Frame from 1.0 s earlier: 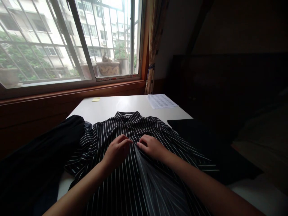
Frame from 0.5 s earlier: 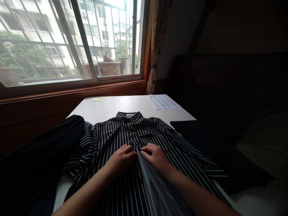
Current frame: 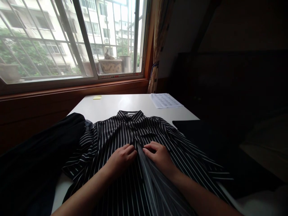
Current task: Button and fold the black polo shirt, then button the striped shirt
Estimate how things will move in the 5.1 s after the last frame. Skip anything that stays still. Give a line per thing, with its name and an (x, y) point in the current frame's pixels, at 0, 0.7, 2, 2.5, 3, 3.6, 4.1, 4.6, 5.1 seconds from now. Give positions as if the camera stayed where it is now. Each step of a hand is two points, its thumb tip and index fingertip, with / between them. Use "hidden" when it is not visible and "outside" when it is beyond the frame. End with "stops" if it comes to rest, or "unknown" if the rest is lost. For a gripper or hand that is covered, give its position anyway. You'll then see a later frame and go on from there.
left hand: (135, 156)/(135, 158) (137, 156)/(136, 157) (138, 155)/(141, 146) (137, 155)/(138, 153) (136, 154)/(135, 156) (136, 154)/(134, 157) (136, 155)/(133, 159) stops
right hand: (145, 149)/(143, 150) (142, 152)/(140, 153) (143, 154)/(140, 155) (143, 154)/(138, 153) (142, 155)/(139, 153) (142, 156)/(140, 155) (140, 159)/(139, 160) (141, 155)/(140, 157) (140, 156)/(139, 154)

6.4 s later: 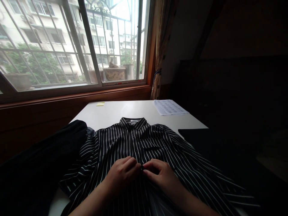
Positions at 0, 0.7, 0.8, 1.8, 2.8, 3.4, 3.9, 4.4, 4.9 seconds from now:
left hand: (140, 170)/(140, 169) (138, 169)/(139, 169) (138, 169)/(139, 169) (138, 170)/(138, 171) (138, 171)/(138, 170) (138, 171)/(138, 170) (135, 164)/(137, 161) (132, 164)/(136, 151) (133, 172)/(142, 170)
right hand: (144, 172)/(142, 170) (145, 170)/(142, 168) (145, 170)/(142, 168) (146, 171)/(142, 168) (147, 170)/(142, 168) (146, 171)/(142, 169) (145, 176)/(141, 170) (146, 194)/(142, 161) (145, 199)/(141, 159)

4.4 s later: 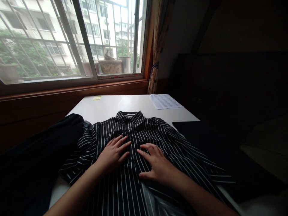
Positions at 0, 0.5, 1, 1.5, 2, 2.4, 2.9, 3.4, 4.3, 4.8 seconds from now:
left hand: (128, 153)/(132, 142) (129, 160)/(137, 158) (132, 164)/(139, 163) (129, 167)/(139, 162) (132, 165)/(141, 161) (131, 163)/(140, 160) (129, 159)/(138, 156) (126, 155)/(135, 152) (121, 149)/(129, 145) (129, 172)/(134, 170)
right hand: (141, 178)/(137, 150) (140, 182)/(137, 149) (142, 174)/(140, 145) unknown

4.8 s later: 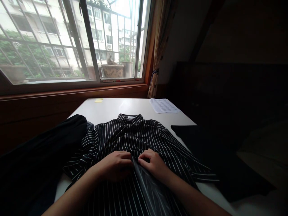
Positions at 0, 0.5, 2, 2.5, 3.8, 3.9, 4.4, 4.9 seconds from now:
left hand: (130, 171)/(134, 168) (131, 168)/(133, 169) (132, 166)/(128, 169) (131, 166)/(129, 169) (132, 166)/(129, 168) (131, 166)/(130, 167) (131, 166)/(131, 167) (132, 167)/(128, 170)
right hand: (139, 160)/(139, 162) (140, 159)/(139, 161) (137, 163)/(135, 163) (138, 162)/(134, 162) (136, 172)/(135, 161) (137, 168)/(136, 160) (137, 164)/(136, 159) (137, 163)/(136, 160)

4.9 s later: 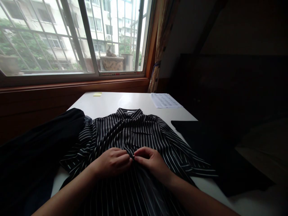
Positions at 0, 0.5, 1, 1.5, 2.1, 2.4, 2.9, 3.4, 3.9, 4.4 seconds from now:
left hand: (130, 162)/(126, 164) (131, 162)/(126, 165) (130, 163)/(127, 164) (129, 163)/(131, 160) (129, 163)/(127, 165) (129, 163)/(126, 166) stops
right hand: (135, 158)/(134, 155) (134, 161)/(134, 156) (133, 163)/(133, 155) (134, 163)/(133, 155) (134, 162)/(133, 160) (135, 162)/(133, 161) (135, 160)/(134, 159) (135, 162)/(134, 161) (136, 163)/(133, 162) (136, 164)/(133, 164)

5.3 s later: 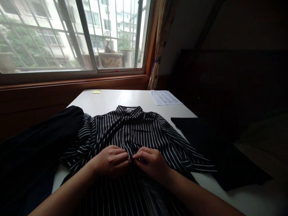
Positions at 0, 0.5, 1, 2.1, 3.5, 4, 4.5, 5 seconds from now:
black shirt with white stripes: (131, 158) (131, 158) (130, 159) (130, 158) (133, 153) (131, 143) (131, 141) (132, 143)
left hand: (128, 163)/(125, 165) (127, 147)/(131, 143) (125, 147)/(130, 136) (125, 146)/(129, 134) (125, 149)/(127, 135) (126, 136)/(128, 126) (126, 131)/(128, 124) (136, 158)/(138, 155)
right hand: (135, 160)/(132, 160) (135, 158)/(132, 154) (132, 183)/(128, 151) (134, 180)/(128, 164) (138, 153)/(134, 139) (138, 140)/(135, 129) (138, 136)/(135, 127) (141, 133)/(139, 132)

